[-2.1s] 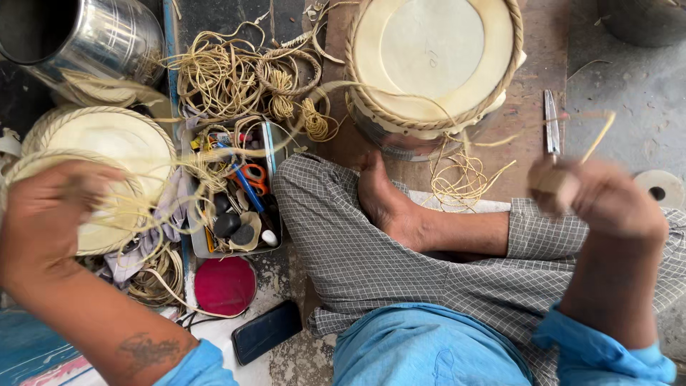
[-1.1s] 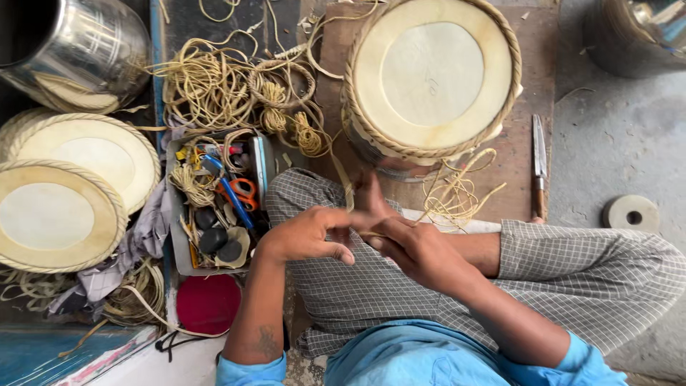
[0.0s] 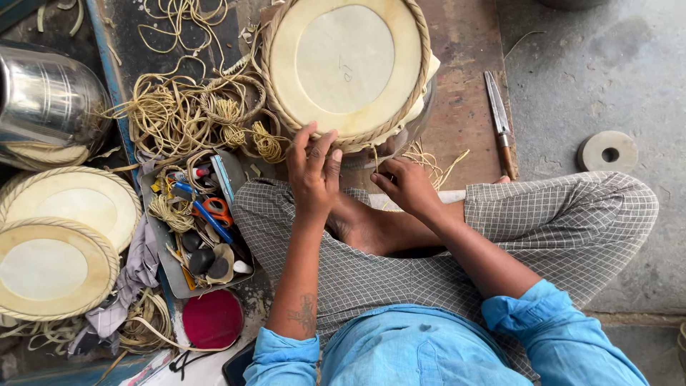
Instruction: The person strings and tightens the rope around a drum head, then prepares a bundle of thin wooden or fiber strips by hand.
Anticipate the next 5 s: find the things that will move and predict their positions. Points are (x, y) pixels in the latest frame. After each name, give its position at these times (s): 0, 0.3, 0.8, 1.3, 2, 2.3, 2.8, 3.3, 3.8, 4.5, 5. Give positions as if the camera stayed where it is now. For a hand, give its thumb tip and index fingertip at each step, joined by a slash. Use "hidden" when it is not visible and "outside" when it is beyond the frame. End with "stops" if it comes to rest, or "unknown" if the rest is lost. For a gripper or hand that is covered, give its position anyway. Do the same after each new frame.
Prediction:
long beige lacing cord: (413, 163) (400, 163) (390, 177) (390, 178) (392, 176) (396, 181) (391, 175) (394, 183) (391, 175) (391, 184) (393, 176)
left hand: (342, 155)/(331, 134) (378, 176)/(370, 166) (384, 190)/(383, 192) (381, 167)/(378, 169) (378, 166)/(376, 167) (394, 184)/(389, 184) (378, 167)/(374, 164) (398, 189)/(394, 187) (377, 168)/(374, 169) (399, 197)/(395, 193) (379, 168)/(376, 165)
right hand: (374, 179)/(382, 176) (382, 179)/(387, 174) (384, 166)/(380, 161) (393, 179)/(388, 174) (391, 186)/(387, 180) (385, 167)/(387, 164) (388, 189)/(389, 185) (385, 166)/(389, 163) (391, 189)/(390, 185) (384, 170)/(390, 167) (393, 198)/(394, 192)

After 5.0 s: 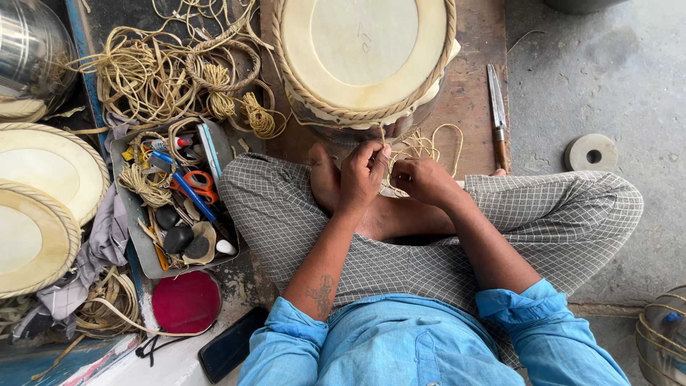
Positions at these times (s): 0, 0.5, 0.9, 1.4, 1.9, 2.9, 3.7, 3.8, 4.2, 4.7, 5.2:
long beige lacing cord: (399, 159) (404, 176) (400, 174) (398, 158) (404, 175) (398, 160) (404, 173) (405, 176) (398, 177) (398, 160) (396, 165)
left hand: (388, 149)/(385, 146) (395, 177)/(393, 180) (392, 158)/(390, 151) (386, 147)/(381, 147) (389, 171)/(391, 174) (385, 146)/(381, 145) (390, 170)/(390, 175) (390, 173)/(389, 178) (384, 159)/(384, 149) (385, 146)/(383, 142) (384, 146)/(380, 148)
right hand: (395, 182)/(396, 175) (395, 152)/(395, 143) (394, 151)/(399, 147) (396, 184)/(393, 177) (401, 149)/(401, 143) (391, 184)/(392, 178) (398, 147)/(398, 142) (394, 145)/(395, 139) (394, 151)/(399, 147) (398, 177)/(403, 173) (398, 176)/(400, 165)

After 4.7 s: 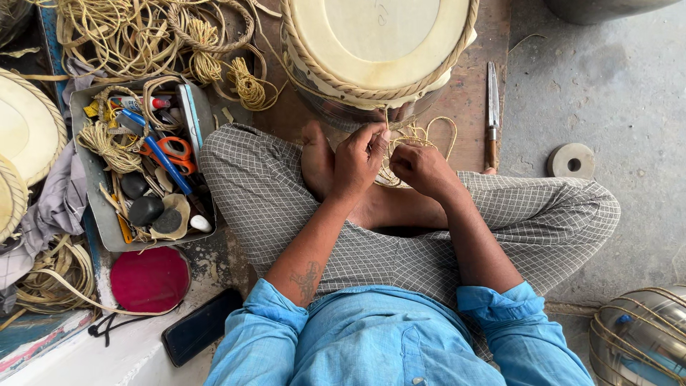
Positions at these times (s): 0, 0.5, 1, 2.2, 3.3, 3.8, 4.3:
long beige lacing cord: (397, 148) (394, 153) (397, 165) (404, 170) (404, 168) (399, 165) (396, 157)
left hand: (387, 132)/(384, 127) (386, 132)/(381, 133) (392, 155)/(386, 152) (399, 161)/(394, 160) (397, 154)/(391, 155) (392, 136)/(393, 130) (393, 134)/(387, 139)
right hand: (392, 165)/(398, 162) (394, 164)/(396, 153) (391, 134)/(394, 127) (398, 138)/(401, 132) (402, 141)/(403, 131) (402, 150)/(406, 147) (397, 164)/(399, 155)

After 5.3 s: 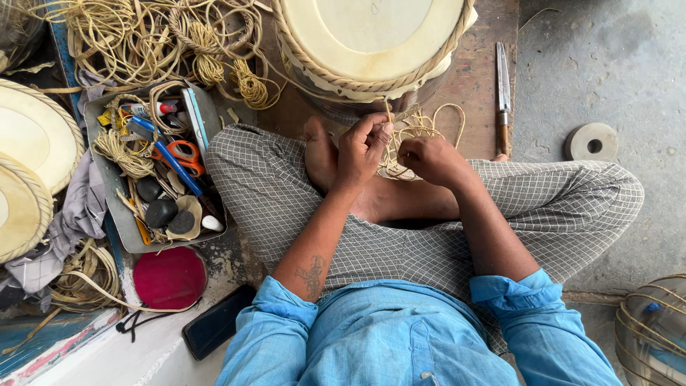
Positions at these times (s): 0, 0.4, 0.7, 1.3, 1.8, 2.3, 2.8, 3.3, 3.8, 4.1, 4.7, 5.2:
long beige lacing cord: (401, 142) (402, 155) (408, 159) (399, 147) (406, 158) (399, 155) (401, 160) (404, 163) (404, 140) (406, 156) (397, 152) (400, 162)
left hand: (391, 126)/(390, 118) (398, 137)/(392, 138) (402, 158)/(394, 161) (395, 128)/(393, 123) (399, 153)/(394, 155) (395, 132)/(396, 123) (397, 135)/(390, 139) (393, 142)/(393, 133) (391, 126)/(392, 128) (399, 153)/(394, 158) (391, 130)/(394, 122) (398, 135)/(393, 137)
right hand: (401, 159)/(402, 156) (406, 154)/(402, 144) (401, 134)/(402, 129) (398, 159)/(403, 156) (402, 133)/(402, 124) (402, 146)/(407, 143) (405, 139)/(404, 131) (399, 133)/(405, 130) (398, 164)/(399, 161) (403, 138)/(404, 131) (398, 151)/(405, 149) (405, 139)/(404, 129)

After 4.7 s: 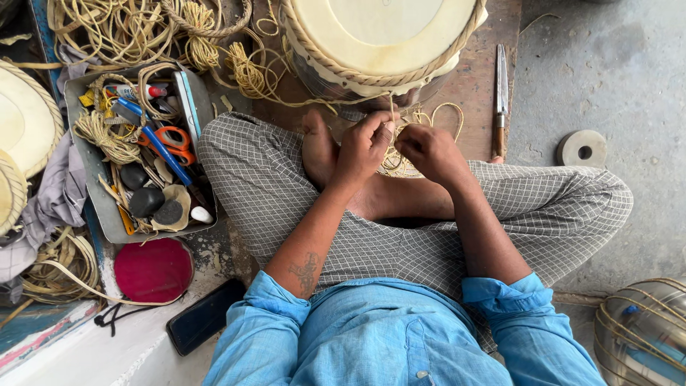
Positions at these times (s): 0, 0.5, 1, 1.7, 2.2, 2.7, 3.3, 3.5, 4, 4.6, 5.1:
left hand: (393, 124)/(395, 115) (399, 129)/(393, 131) (388, 125)/(374, 120) outside (290, 115)/(291, 108) (388, 126)/(387, 124) (397, 154)/(392, 158) (391, 138)/(394, 129) (394, 128)/(391, 129) (393, 144)/(394, 136) (392, 126)/(391, 128)
right hand: (398, 146)/(404, 143) (405, 134)/(404, 123) (396, 128)/(403, 125) (396, 128)/(401, 124) (401, 131)/(405, 129) (393, 167)/(394, 166) (397, 131)/(401, 126) (400, 138)/(403, 134) (400, 157)/(398, 148) (399, 134)/(406, 131) (396, 158)/(398, 152)

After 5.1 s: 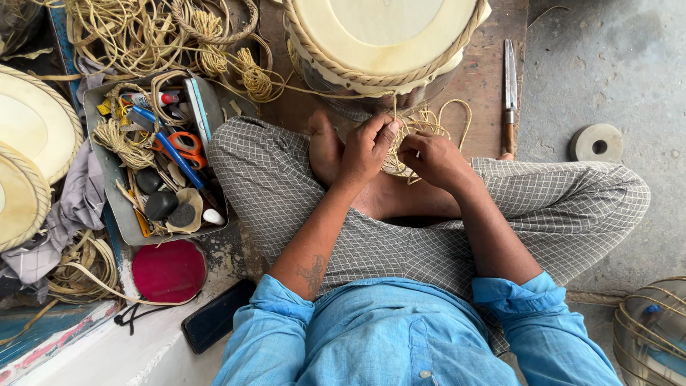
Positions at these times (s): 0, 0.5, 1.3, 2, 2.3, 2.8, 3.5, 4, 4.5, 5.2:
left hand: (396, 124)/(396, 125) (400, 150)/(395, 152) (396, 129)/(394, 130) (393, 129)/(396, 117) (395, 125)/(393, 122) (398, 152)/(395, 156) (395, 121)/(395, 119) (397, 149)/(392, 155) (396, 124)/(397, 121) (396, 145)/(396, 143)
right hand: (402, 156)/(404, 149) (404, 132)/(409, 126) (404, 151)/(403, 137) (404, 143)/(407, 139) (402, 159)/(401, 157) (402, 132)/(404, 126) (399, 151)/(404, 145) (399, 132)/(404, 130) (401, 161)/(402, 158) (405, 132)/(409, 131)

